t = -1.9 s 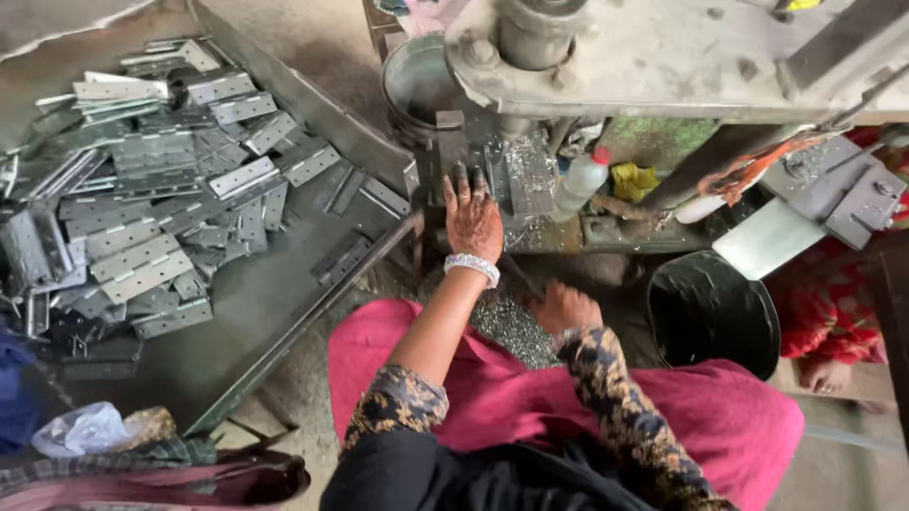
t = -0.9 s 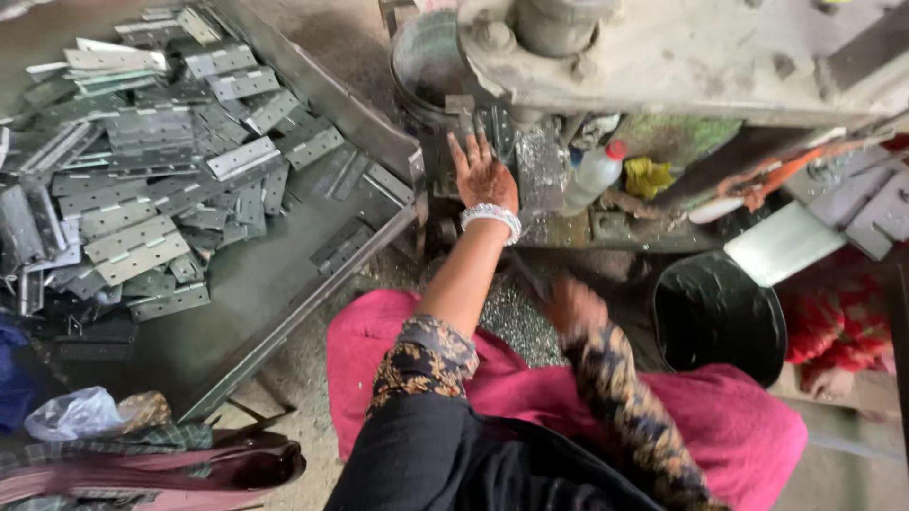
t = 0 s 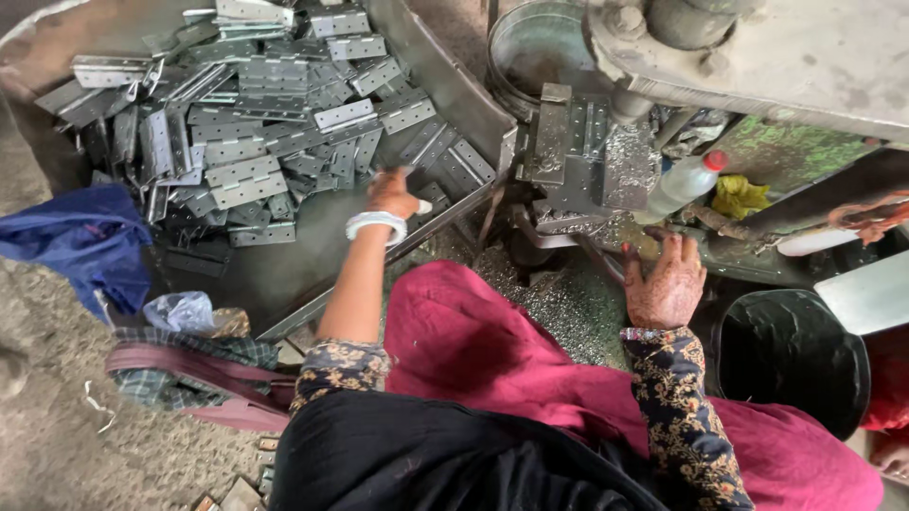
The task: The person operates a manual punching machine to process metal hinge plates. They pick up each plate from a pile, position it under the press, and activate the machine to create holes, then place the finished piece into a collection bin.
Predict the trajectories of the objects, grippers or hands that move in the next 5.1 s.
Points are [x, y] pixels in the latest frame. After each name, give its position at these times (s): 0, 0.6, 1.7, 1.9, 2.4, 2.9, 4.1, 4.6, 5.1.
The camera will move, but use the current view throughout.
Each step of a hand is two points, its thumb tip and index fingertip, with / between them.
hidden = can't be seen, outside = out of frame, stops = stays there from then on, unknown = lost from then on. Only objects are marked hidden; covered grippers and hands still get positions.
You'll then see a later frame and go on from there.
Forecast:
bent metal press lever: [599, 257] [595, 256] [585, 285] [587, 284] [584, 271] [591, 267] [598, 251] [588, 258] [584, 271]
dark steel hinge: [423, 203] [453, 189] [575, 170] [580, 156] [581, 145] [582, 145] [585, 121] hidden hidden
steel hinge: hidden hidden hidden hidden hidden hidden [600, 159] [581, 178] [579, 157]
left hand: [429, 207]/[412, 172] [451, 186]/[429, 175] [586, 195]/[569, 173] [584, 196]/[573, 187] [588, 195]/[576, 164] [582, 175]/[576, 152] [589, 187]/[602, 167] [588, 203]/[566, 177] [585, 193]/[571, 180]
right hand: [626, 249]/[651, 232] [603, 266]/[633, 247] [583, 308]/[608, 308] [584, 297]/[610, 301] [593, 298]/[622, 299] [590, 298]/[621, 296] [611, 255]/[639, 238] [592, 276]/[616, 272] [586, 295]/[614, 301]

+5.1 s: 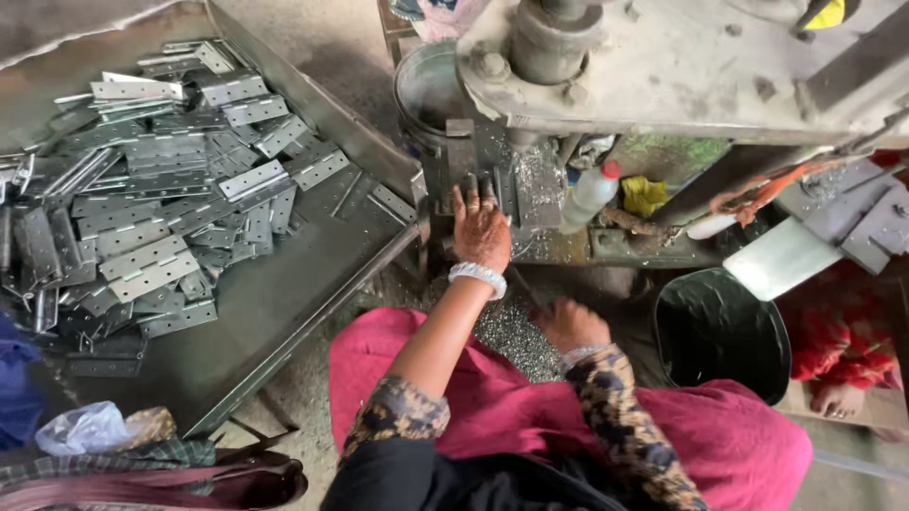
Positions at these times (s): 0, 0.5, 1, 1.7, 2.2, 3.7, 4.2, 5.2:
bent metal press lever: [524, 288] [527, 281] [526, 283] [524, 264] stops
steel hinge: [494, 185] [492, 169] [495, 163] [490, 155] stops
shiny steel hinge: [254, 182] [254, 182] [254, 182] [254, 182] [282, 198] [319, 250] [316, 250] [495, 197]
left hand: [508, 216]/[493, 206] [501, 202]/[490, 192] [500, 195]/[490, 182] [343, 191]/[331, 171] [343, 225]/[341, 224] [343, 268]/[307, 252] [314, 268]/[314, 272] [497, 224]/[499, 214]
right hand: [530, 312]/[558, 312] [537, 310]/[564, 302] [536, 312]/[560, 303] [544, 246]/[567, 230] [540, 255]/[559, 240] [540, 261]/[558, 247] [534, 280]/[555, 269] [531, 259]/[554, 230]

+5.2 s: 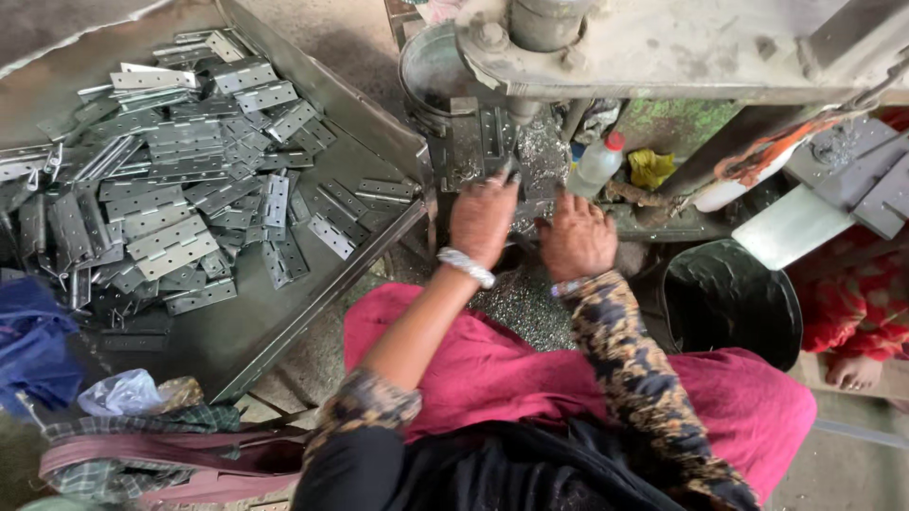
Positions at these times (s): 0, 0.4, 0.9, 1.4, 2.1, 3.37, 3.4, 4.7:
bent metal press lever: [528, 244] [542, 262] [536, 280] [537, 267] [538, 280] [538, 266] [536, 266] [537, 281]
shiny steel hinge: [501, 173] [501, 181] [498, 173] [498, 158] [499, 138] [496, 131] [496, 131] hidden
left hand: [504, 201]/[506, 191] [515, 206]/[506, 187] [516, 194]/[499, 177] [505, 188]/[499, 168] [503, 174]/[496, 151] [522, 197]/[508, 195] [520, 203]/[504, 199] [517, 193]/[498, 180]
right hand: [538, 235]/[561, 205] [549, 286]/[568, 279] [535, 301]/[558, 298] [537, 289]/[561, 293] [537, 295]/[556, 301] [537, 284]/[560, 278] [537, 285]/[560, 278] [537, 305]/[553, 302]

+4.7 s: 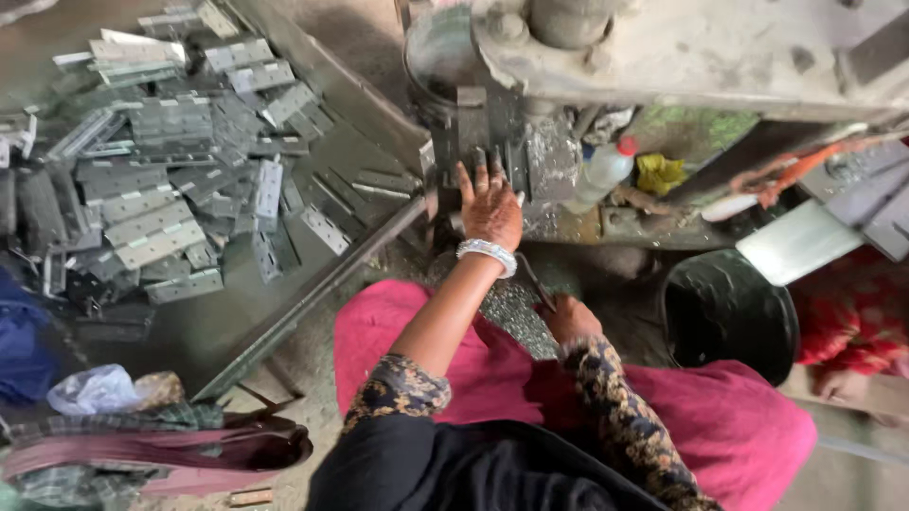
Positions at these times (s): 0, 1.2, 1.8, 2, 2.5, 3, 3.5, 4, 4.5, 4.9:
bent metal press lever: [535, 282] [533, 284] [540, 260] [540, 260] [534, 261] [535, 267] [533, 283] [534, 266] stops
bright steel hinge: [325, 229] [325, 229] [339, 221] [333, 218] [376, 212] [501, 177] [500, 172] [500, 153] [504, 148] [503, 139]
left hand: [521, 192]/[501, 177] [515, 163]/[505, 143] [344, 204]/[313, 181] [333, 203]/[288, 176] [366, 217]/[373, 207] [522, 206]/[505, 177] [517, 195]/[501, 167] [510, 181]/[503, 154] [510, 178]/[499, 155] [510, 169]/[501, 149]
right hand: [535, 307]/[551, 305] [536, 307]/[547, 302] [559, 258]/[574, 251] [558, 260]/[574, 253] [549, 274]/[563, 262] [537, 284]/[560, 276] [536, 301]/[557, 296] [542, 291]/[569, 291] [538, 291]/[565, 286] [540, 284]/[571, 287]

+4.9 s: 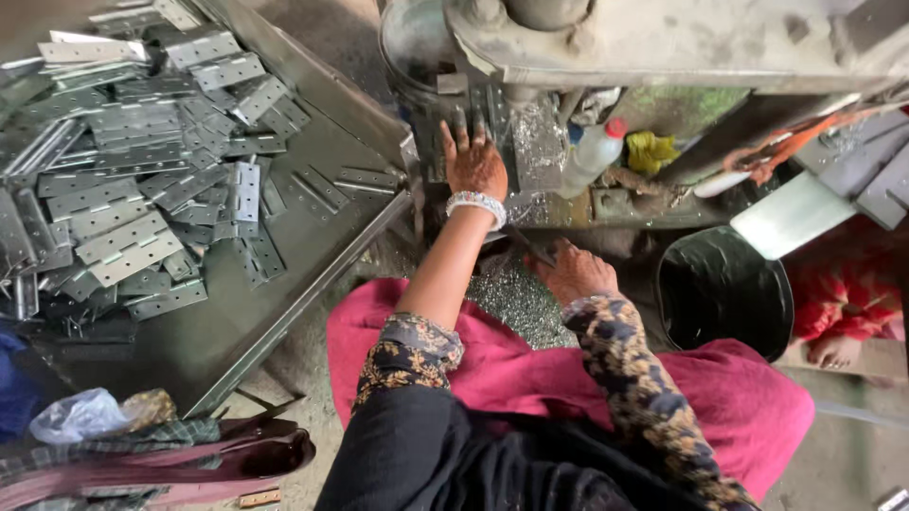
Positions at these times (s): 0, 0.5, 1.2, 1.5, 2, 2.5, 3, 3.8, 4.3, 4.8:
bent metal press lever: [528, 247] [528, 235] [522, 243] [528, 268] [528, 270] [526, 266] [526, 269] [527, 237] [525, 228] [521, 227]
shiny perforated hinge: [247, 192] [247, 192] [247, 192] [247, 192] [247, 192] [247, 192] [247, 192] [247, 192] [231, 176] hidden
left hand: [497, 154]/[487, 132] [489, 189]/[481, 161] [502, 198]/[482, 178] [511, 172]/[484, 143] [501, 184]/[488, 161] [502, 175]/[492, 155] [494, 165]/[487, 144] [369, 225]/[350, 212] [259, 181]/[227, 170] [349, 196]/[351, 196]
right hand: [534, 270]/[566, 270] [536, 243]/[557, 213] [526, 259]/[551, 245] [529, 281]/[558, 279] [524, 289]/[552, 286] [522, 290]/[547, 289] [524, 291]/[549, 290] [550, 232]/[567, 218] [549, 211]/[568, 198] [539, 216]/[561, 201]

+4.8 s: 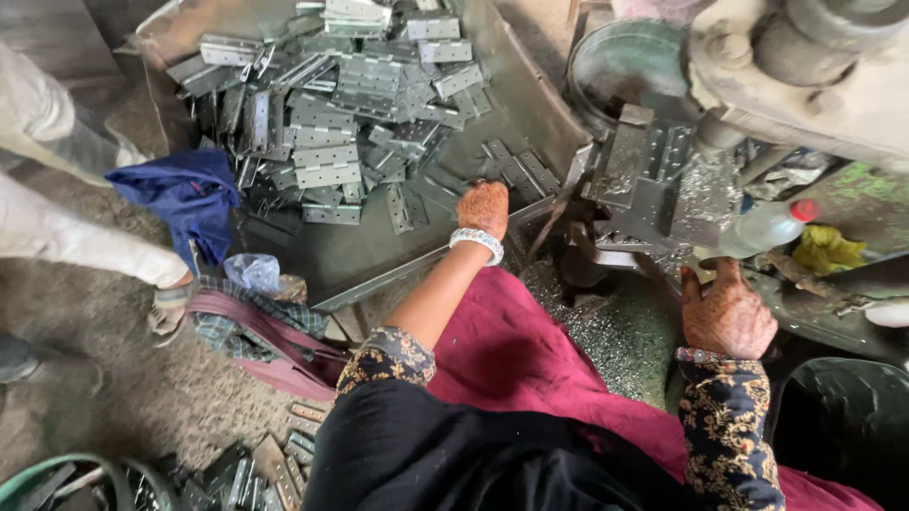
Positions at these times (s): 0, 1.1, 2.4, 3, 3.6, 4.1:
bent metal press lever: [658, 277] [649, 279] [638, 318] [636, 319] [644, 298] [635, 317]
left hand: [497, 191]/[498, 191] [445, 213]/[444, 216] [657, 230]/[639, 203] [653, 225]/[642, 196] [645, 219]/[642, 196] [644, 204]/[641, 185]
right hand: [683, 273]/[713, 267] [665, 300]/[696, 289] [637, 337]/[659, 341] [626, 337]/[647, 346] [642, 323]/[668, 339] [631, 337]/[657, 350]

